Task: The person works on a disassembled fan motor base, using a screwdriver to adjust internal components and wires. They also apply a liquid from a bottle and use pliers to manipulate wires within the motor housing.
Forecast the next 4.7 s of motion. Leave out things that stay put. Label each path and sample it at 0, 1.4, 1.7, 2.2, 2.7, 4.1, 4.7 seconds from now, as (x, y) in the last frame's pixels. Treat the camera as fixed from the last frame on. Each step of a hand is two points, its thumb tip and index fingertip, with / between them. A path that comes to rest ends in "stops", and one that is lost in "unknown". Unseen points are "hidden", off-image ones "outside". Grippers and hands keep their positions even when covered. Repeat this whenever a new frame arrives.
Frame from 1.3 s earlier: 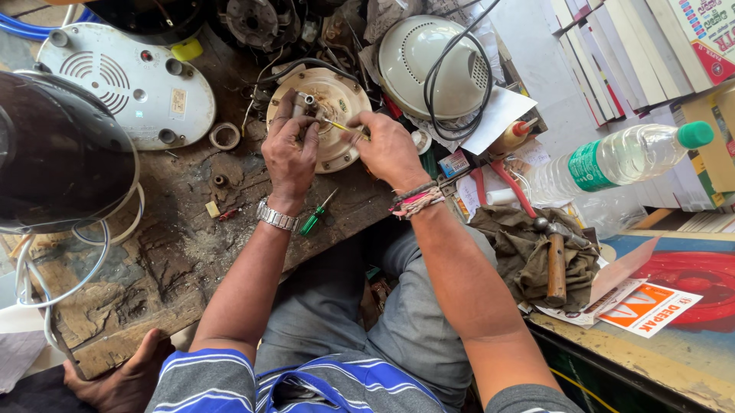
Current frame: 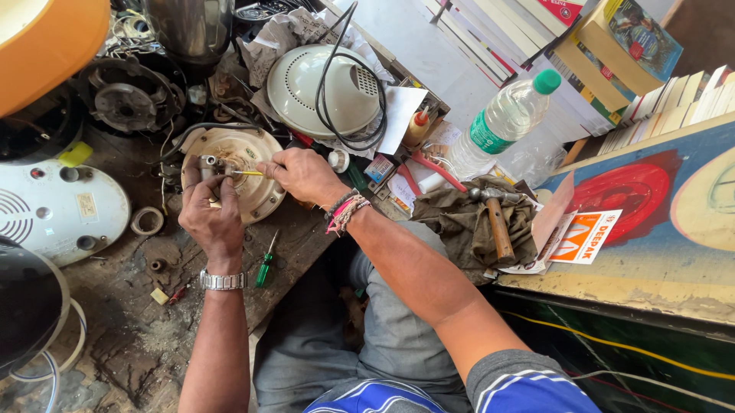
small yellow screwdriver: (255, 173) (277, 166) (263, 179) (249, 179) (247, 189) (281, 147) (268, 168)
left hand: (228, 179)/(223, 176) (218, 209)/(204, 194) (223, 216)/(225, 196) (242, 204)/(234, 198) (234, 193)/(230, 198) (230, 186)/(227, 181) (228, 181)/(226, 179)
right hand: (261, 170)/(277, 176) (277, 184)/(284, 171) (263, 196)/(261, 181) (250, 195)/(248, 183) (263, 201)/(229, 178) (276, 165)/(267, 152) (272, 179)/(266, 161)

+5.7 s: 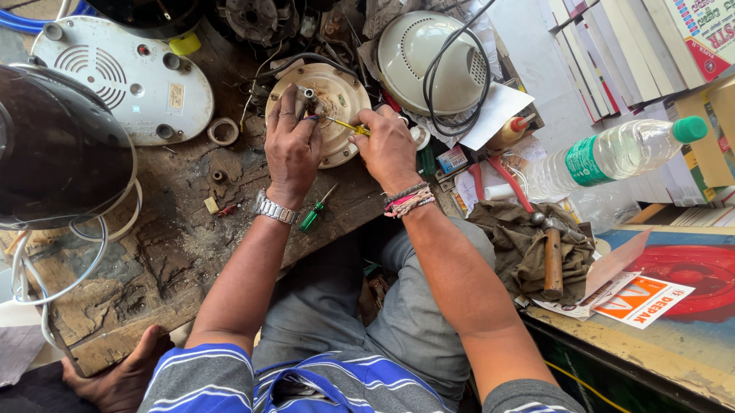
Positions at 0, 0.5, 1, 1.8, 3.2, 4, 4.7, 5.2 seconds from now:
small yellow screwdriver: (349, 126) (332, 128) (329, 131) (336, 132) (335, 130) (371, 129) (379, 125) (384, 117)
left hand: (315, 125)/(314, 114) (311, 129)/(312, 119) (308, 130)/(308, 121) (310, 131)/(309, 121) (312, 128)/(312, 120) (333, 119)/(293, 76) (293, 106)/(290, 86) (338, 116)/(308, 90)
right hand: (350, 139)/(356, 125) (339, 132)/(355, 129) (339, 135)/(350, 131) (332, 138)/(350, 131) (341, 132)/(342, 138) (373, 136)/(383, 128) (375, 136)/(381, 122) (376, 130)/(385, 123)

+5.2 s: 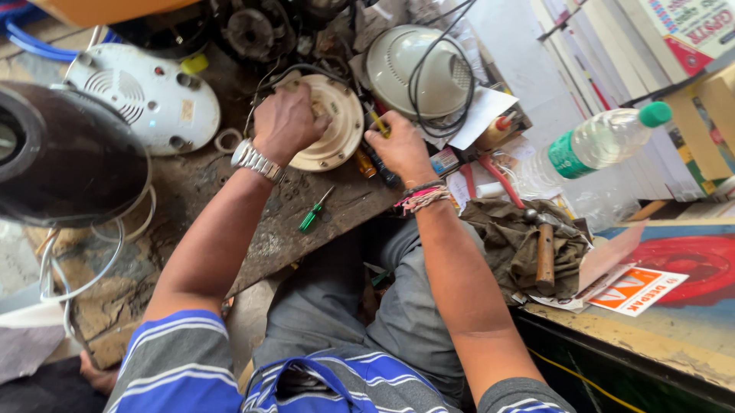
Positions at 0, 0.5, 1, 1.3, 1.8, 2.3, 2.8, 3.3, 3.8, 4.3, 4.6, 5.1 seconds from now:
cream round fan motor: (316, 120) (301, 168) (307, 163) (293, 157) (267, 164) (308, 182) (302, 177) (298, 169) (294, 170) (300, 167) (299, 151) (298, 144)
small yellow screwdriver: (378, 122) (348, 118) (319, 298) (314, 247) (369, 206) (428, 161) (396, 167) (362, 126) (341, 125) stops
small green screwdriver: (312, 213) (312, 213) (312, 213) (312, 213) (369, 190) (422, 168) (402, 176) (404, 182) (406, 189) stops
small oil bottle with red nozzle cap: (494, 133) (494, 133) (494, 133) (494, 133) (494, 133) (494, 133) (494, 133) (494, 133) (502, 135) (513, 124) (377, 137) (352, 135)
left hand: (333, 120)/(305, 98) (312, 163)/(295, 133) (317, 164)/(293, 132) (305, 151)/(281, 123) (281, 160)/(255, 132) (319, 180)/(298, 156) (317, 177)/(294, 157) (315, 172)/(291, 148) (266, 216)/(257, 214) (280, 194)/(274, 190) (273, 162)/(261, 165) (275, 146)/(261, 151)
right hand: (369, 132)/(379, 127) (321, 124)/(323, 144) (290, 295)/(304, 303) (335, 247)/(322, 236) (319, 229)/(326, 231) (417, 171)/(430, 164) (402, 185)/(400, 169) (371, 145)/(366, 118) (495, 130)/(523, 117) (503, 117)/(528, 102) (374, 154)/(390, 110) (354, 150)/(357, 123)

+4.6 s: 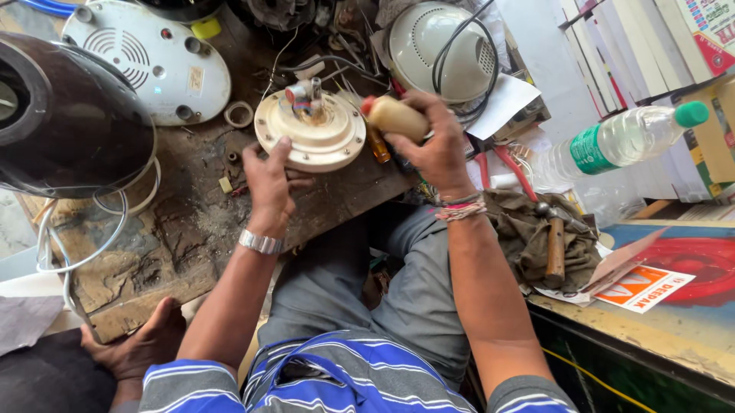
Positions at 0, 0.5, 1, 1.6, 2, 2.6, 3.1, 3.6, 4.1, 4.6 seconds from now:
cream round fan motor: (310, 128) (311, 121) (312, 121) (312, 123) (312, 123) (317, 133) (316, 142) stops
small oil bottle with red nozzle cap: (397, 118) (370, 115) (372, 114) (375, 114) (372, 116) (497, 79) (533, 113) (509, 118) stops
left hand: (283, 138)/(270, 141) (287, 122)/(271, 126) (287, 123)/(271, 127) (287, 126)/(270, 127) (287, 127)/(270, 128) (294, 153)/(281, 146) (295, 174)/(279, 157) (263, 142)/(243, 120) (324, 147)/(319, 102) (317, 119)/(352, 98)
right hand: (391, 136)/(411, 91) (370, 131)/(375, 103) (368, 131)/(375, 102) (371, 130)/(378, 102) (370, 132)/(377, 104) (509, 86)/(510, 97) (520, 117)/(553, 100) (499, 123)/(532, 102) (385, 110)/(402, 60) (389, 117)/(395, 72)

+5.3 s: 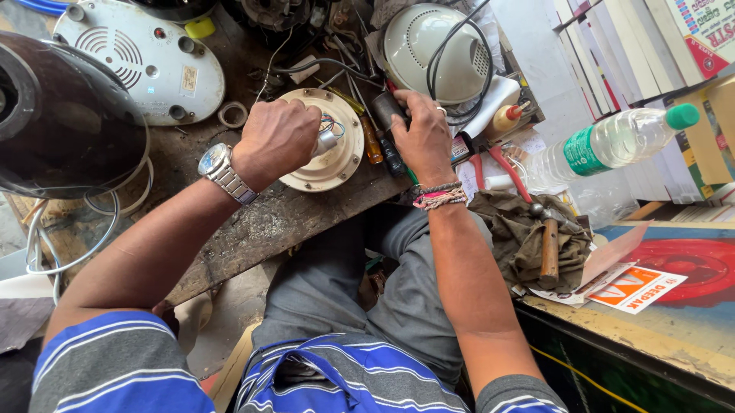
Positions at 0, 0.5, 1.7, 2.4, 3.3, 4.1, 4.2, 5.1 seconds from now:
metal file with red and green handle: (396, 94) (396, 94) (394, 91) (344, 131) (205, 138) (251, 181) (271, 169) (305, 125)
left hand: (336, 140)/(297, 133) (330, 123)/(288, 141) (320, 122)/(290, 142) (319, 140)/(331, 157) (206, 146)/(201, 147) (247, 190)/(245, 182) (267, 175)/(260, 159) (297, 129)/(290, 109)
right hand: (395, 117)/(398, 94) (411, 123)/(414, 113) (397, 97)/(401, 120) (344, 195)/(342, 195) (333, 144)/(343, 118) (328, 153)/(332, 109) (331, 150)/(336, 104) (369, 128)/(396, 83)

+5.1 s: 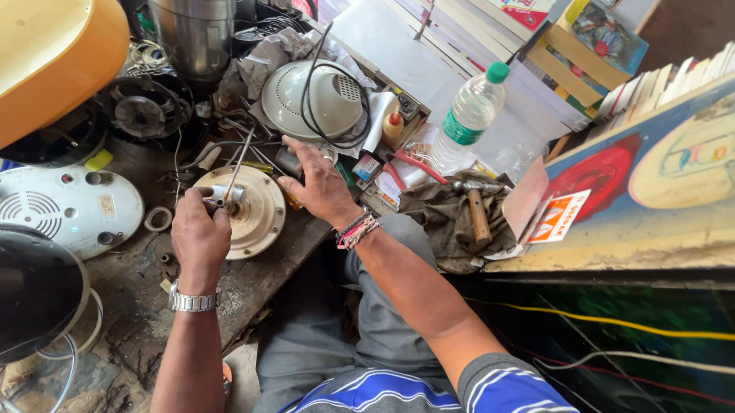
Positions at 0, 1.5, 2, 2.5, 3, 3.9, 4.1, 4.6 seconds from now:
metal file with red and green handle: (224, 202) hidden (220, 220) stops
test lead wires with probes: hidden (591, 406) outside (480, 330) (511, 349) (395, 278) (360, 298) (343, 326)
left hand: (221, 208)/(207, 194) (388, 307)/(390, 298) (534, 407)/(550, 388) (522, 397)/(527, 387) outside (310, 244)/(318, 234) (310, 252)/(316, 244) (307, 278)/(329, 284)
right hand: (280, 182)/(285, 136) (595, 385)/(582, 380) outside (443, 363)/(445, 339) (495, 337)/(491, 325) (464, 343)/(447, 331) (442, 344)/(426, 332) (437, 377)/(420, 364)

